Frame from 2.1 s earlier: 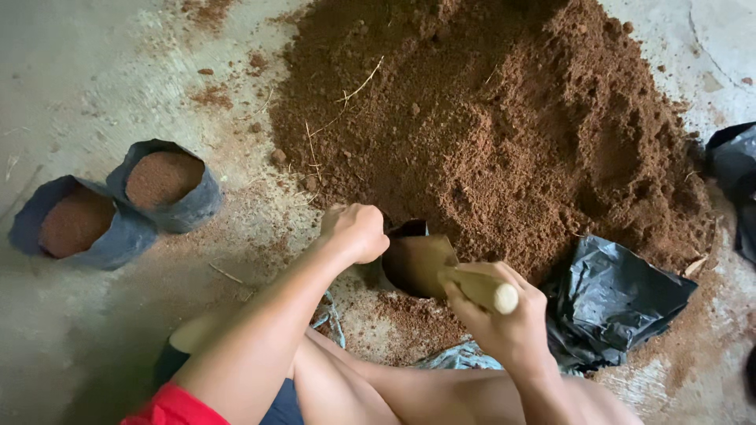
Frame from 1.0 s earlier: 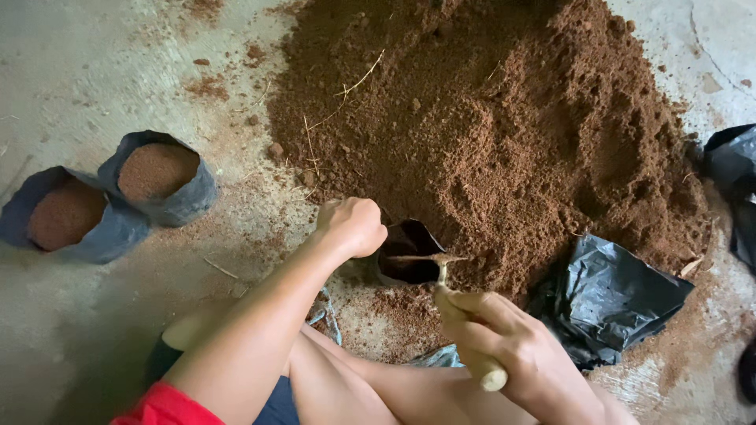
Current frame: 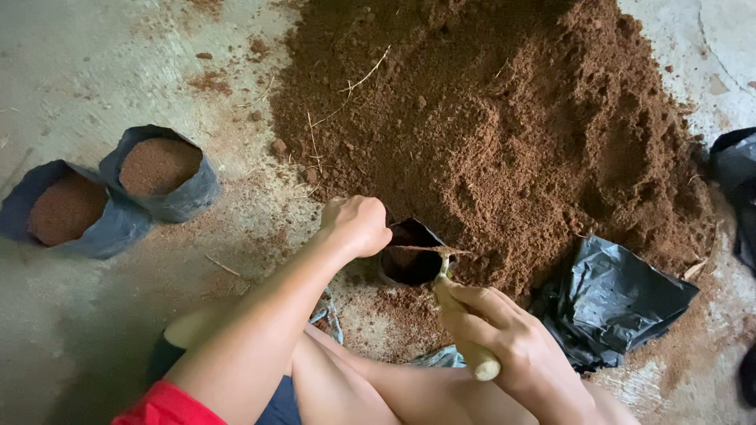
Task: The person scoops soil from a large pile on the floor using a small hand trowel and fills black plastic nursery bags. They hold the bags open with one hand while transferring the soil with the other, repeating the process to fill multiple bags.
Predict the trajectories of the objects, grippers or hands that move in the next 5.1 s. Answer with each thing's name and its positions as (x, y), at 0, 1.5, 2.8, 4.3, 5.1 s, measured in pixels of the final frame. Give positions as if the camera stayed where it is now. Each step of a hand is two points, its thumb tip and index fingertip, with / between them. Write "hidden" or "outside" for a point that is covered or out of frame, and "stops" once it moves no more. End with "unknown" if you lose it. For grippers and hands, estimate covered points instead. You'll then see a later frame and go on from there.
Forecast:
hand trowel with wooden handle: (444, 279) (622, 232) (593, 227) (590, 232) (533, 264)
black plastic nursery bag: (409, 253) (413, 253) (427, 245) (412, 255) (403, 257)
left hand: (378, 229)/(370, 245) (389, 219)/(365, 241) (462, 293)/(438, 252) (391, 226)/(368, 242) (391, 238)/(370, 246)
right hand: (456, 331)/(439, 299) (650, 253)/(677, 260) (622, 232)/(642, 237) (638, 249)/(639, 253) (589, 265)/(589, 262)

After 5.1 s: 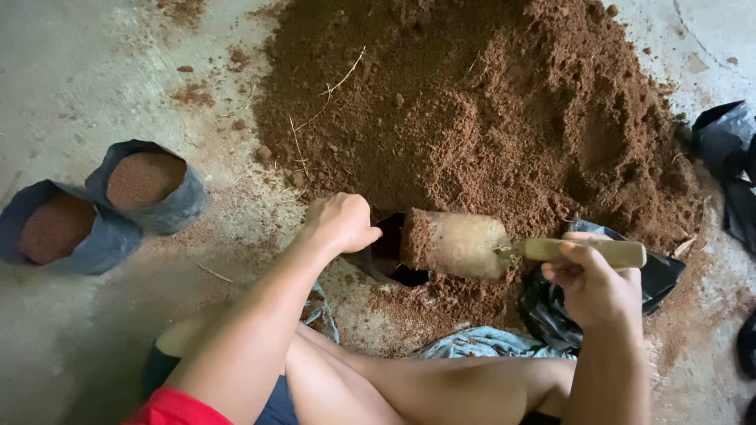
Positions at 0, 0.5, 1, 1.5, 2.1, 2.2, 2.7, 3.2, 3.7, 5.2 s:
hand trowel with wooden handle: (517, 249) (498, 254) (458, 267) (435, 267) (430, 268) (430, 265) (469, 269) (570, 219) (533, 226) (466, 259)
left hand: (377, 234)/(356, 243) (367, 227)/(356, 238) (368, 227)/(358, 234) (366, 227)/(359, 234) (363, 227)/(360, 234) (364, 227)/(358, 235) (364, 226)/(359, 234) (363, 227)/(356, 236) (369, 230)/(356, 238) (359, 226)/(355, 238)
right hand: (570, 246)/(570, 242) (510, 273)/(525, 255) (461, 290)/(470, 268) (433, 279)/(442, 266) (429, 279)/(439, 267) (426, 278)/(434, 266) (469, 292)/(477, 277) (612, 244)/(631, 243) (577, 224)/(587, 230) (470, 289)/(480, 266)

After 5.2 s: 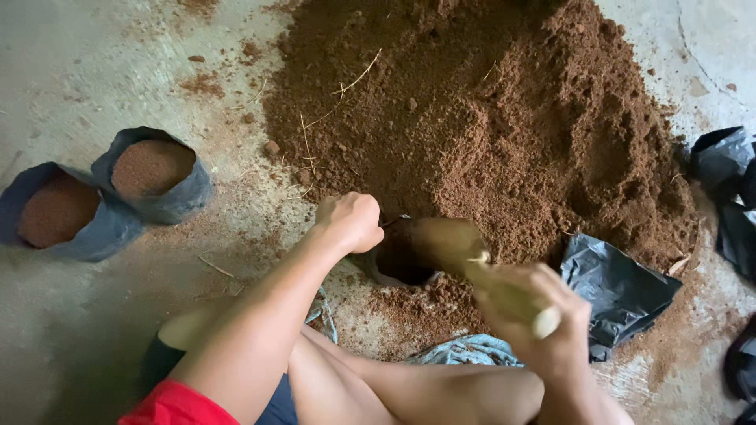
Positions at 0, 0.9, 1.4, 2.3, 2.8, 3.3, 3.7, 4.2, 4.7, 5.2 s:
hand trowel with wooden handle: (476, 267) (446, 276) (429, 278) (427, 296) (436, 285) (488, 266) (593, 219) (565, 213) (545, 226) (555, 241)
right hand: (478, 297)/(490, 275) (454, 326)/(446, 305) (442, 348)/(426, 318) (449, 399)/(422, 320) (455, 341)/(431, 318) (500, 318)/(511, 298) (606, 243)/(628, 244) (579, 225)/(599, 222) (583, 236)/(591, 241) (614, 250)/(609, 258)

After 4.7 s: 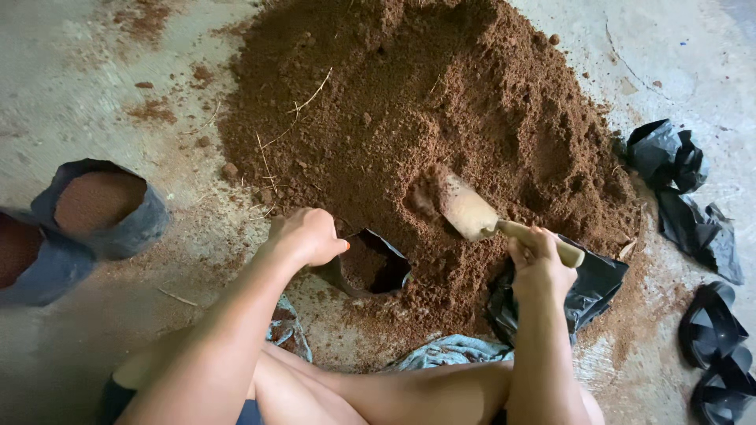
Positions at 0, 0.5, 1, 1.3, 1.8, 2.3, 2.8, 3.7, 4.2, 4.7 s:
hand trowel with wooden handle: (501, 226) (509, 239) (477, 266) (469, 258) (451, 281) (424, 290) (402, 281) (390, 309) (397, 289) (375, 281)
black plastic nursery bag: (370, 262) (367, 262) (356, 265) (363, 265) (364, 265) (362, 264) (368, 263) (364, 263) (363, 265) (352, 269)
left hand: (338, 243)/(327, 262) (343, 240)/(326, 241) (332, 245)/(324, 252) (333, 244)/(324, 254) (334, 243)/(326, 250) stops
right hand: (535, 232)/(543, 236) (560, 243)/(557, 251) (522, 263)/(526, 255) (495, 289)/(505, 268) (470, 333)/(475, 310) (444, 338)/(432, 315) (422, 333)/(402, 310) (408, 394)/(393, 369) (399, 339)/(395, 313) (373, 303)/(369, 283)

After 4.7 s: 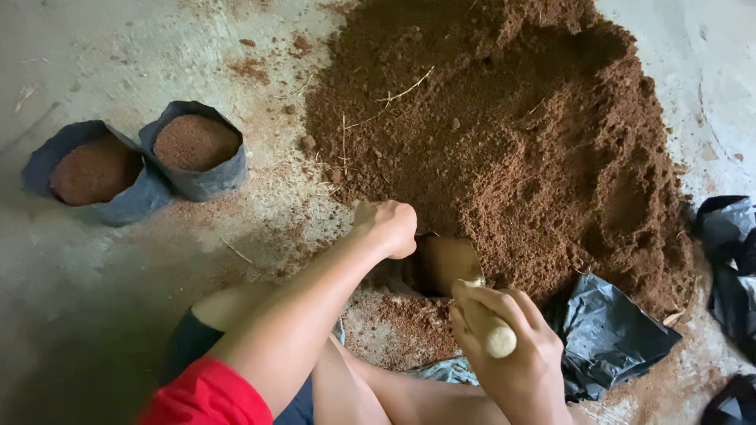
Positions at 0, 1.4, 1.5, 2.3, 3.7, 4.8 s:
hand trowel with wooden handle: (464, 287) (608, 299) (597, 292) (576, 277) (544, 304) (479, 283)
black plastic nursery bag: (418, 267) (433, 265) (438, 265) (442, 266) (428, 265) (430, 266)
left hand: (402, 238)/(397, 240) (414, 241)/(391, 245) (409, 237)/(395, 255) (410, 245)/(399, 262) (407, 241)/(396, 249) (407, 241)/(396, 243)
right hand: (455, 307)/(460, 288) (643, 306)/(656, 308) (629, 296)/(645, 300) (612, 282)/(611, 284) (556, 331)/(568, 317) (481, 323)/(471, 297)

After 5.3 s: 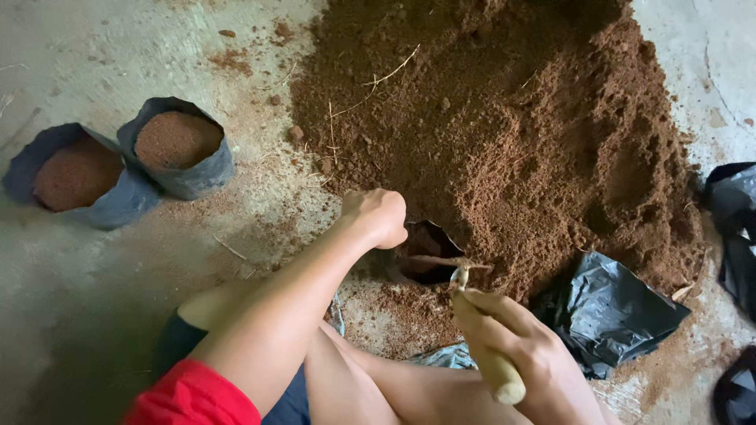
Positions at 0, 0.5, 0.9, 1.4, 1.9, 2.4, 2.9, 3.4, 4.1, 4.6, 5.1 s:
hand trowel with wooden handle: (459, 288) (467, 273) (503, 286) (624, 277) (569, 256) (582, 258) (538, 279) (509, 267) (492, 277) (486, 276) (489, 269)
left hand: (392, 227)/(388, 232) (396, 230)/(388, 230) (397, 225)/(386, 231) (400, 229)/(386, 232) (400, 233)/(390, 250) (399, 230)/(387, 244) (394, 230)/(386, 242) (397, 230)/(389, 239) stops
right hand: (490, 355)/(450, 313) (486, 334)/(466, 304) (577, 400)/(512, 320) (644, 276)/(648, 276) (601, 256)/(606, 261) (627, 266)/(638, 278) (576, 269)/(574, 270) (523, 266)/(527, 258) (483, 286)/(500, 277) (482, 284)/(494, 273) (493, 273)/(507, 265)

